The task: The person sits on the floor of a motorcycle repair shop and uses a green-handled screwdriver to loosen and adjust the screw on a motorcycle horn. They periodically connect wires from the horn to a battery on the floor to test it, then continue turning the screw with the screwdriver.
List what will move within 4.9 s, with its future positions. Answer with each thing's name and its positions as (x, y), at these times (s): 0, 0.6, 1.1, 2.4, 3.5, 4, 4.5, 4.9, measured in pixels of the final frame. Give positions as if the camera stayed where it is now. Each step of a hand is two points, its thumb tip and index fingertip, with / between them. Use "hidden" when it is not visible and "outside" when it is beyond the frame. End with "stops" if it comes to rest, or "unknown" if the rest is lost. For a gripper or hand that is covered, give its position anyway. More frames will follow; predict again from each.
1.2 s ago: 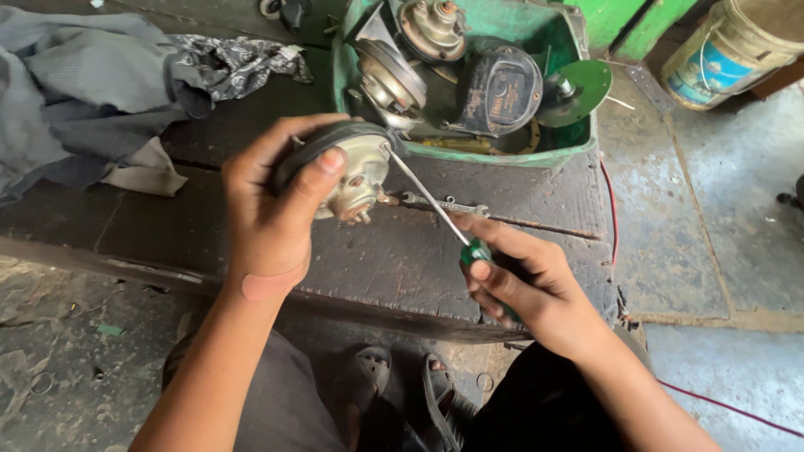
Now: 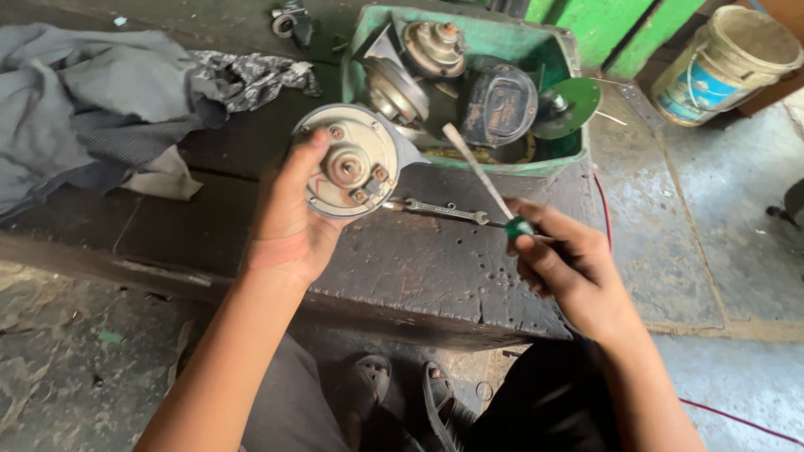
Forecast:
round silver and black motorcycle horn: (348, 163) (389, 187) (389, 189) (392, 189) (484, 213) (420, 194) (413, 220) (415, 221)
green-handled screwdriver: (507, 213) (473, 245) (476, 248) (451, 239) (535, 269) (552, 239) (500, 266) (496, 273)
left hand: (317, 133)/(345, 129) (408, 198)/(401, 157) (410, 197)/(402, 165) (410, 200)/(397, 171) (506, 272)/(483, 207) (423, 224)/(419, 166) (413, 263)/(408, 168) (435, 266)/(421, 173)
right hand: (522, 242)/(506, 208) (493, 279)/(482, 235) (505, 267)/(480, 231) (471, 296)/(464, 233) (491, 282)/(499, 287) (548, 291)/(549, 216) (515, 290)/(495, 266) (503, 292)/(482, 272)

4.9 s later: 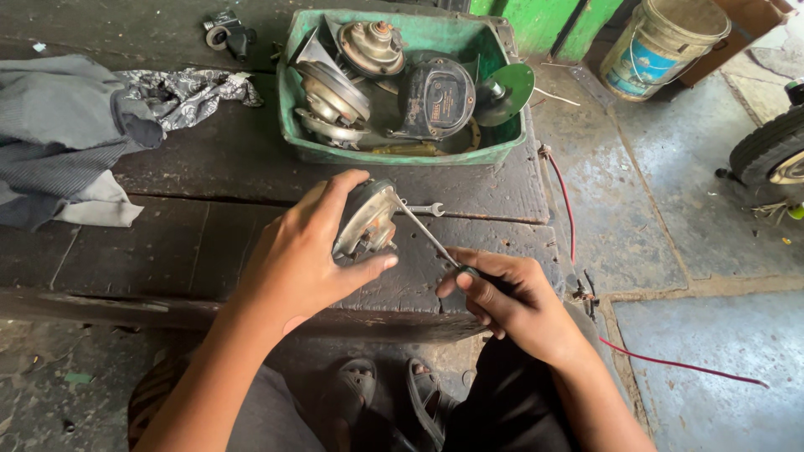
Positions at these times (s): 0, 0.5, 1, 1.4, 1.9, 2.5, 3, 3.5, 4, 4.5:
round silver and black motorcycle horn: (364, 220) (368, 222) (370, 223) (376, 223) (372, 221) (378, 213) (372, 215) (388, 213) (393, 216) (395, 219)
green-handled screwdriver: (454, 261) (452, 264) (461, 265) (439, 242) (454, 263) (426, 213) (426, 210) (456, 279) (448, 296) (448, 291)
left hand: (390, 261)/(364, 172) (388, 257)/(364, 174) (384, 256)/(375, 178) (385, 257)/(376, 180) (385, 253)/(373, 176) (389, 247)/(370, 168) (391, 244)/(362, 161) (390, 255)/(371, 177) stops
right hand: (460, 279)/(441, 262) (467, 279)/(442, 244) (478, 275)/(448, 247) (461, 298)/(440, 243) (469, 276)/(441, 239) (468, 273)/(428, 209) (460, 266)/(433, 209) (483, 305)/(461, 265) (469, 314)/(443, 287) (468, 311)/(445, 290)

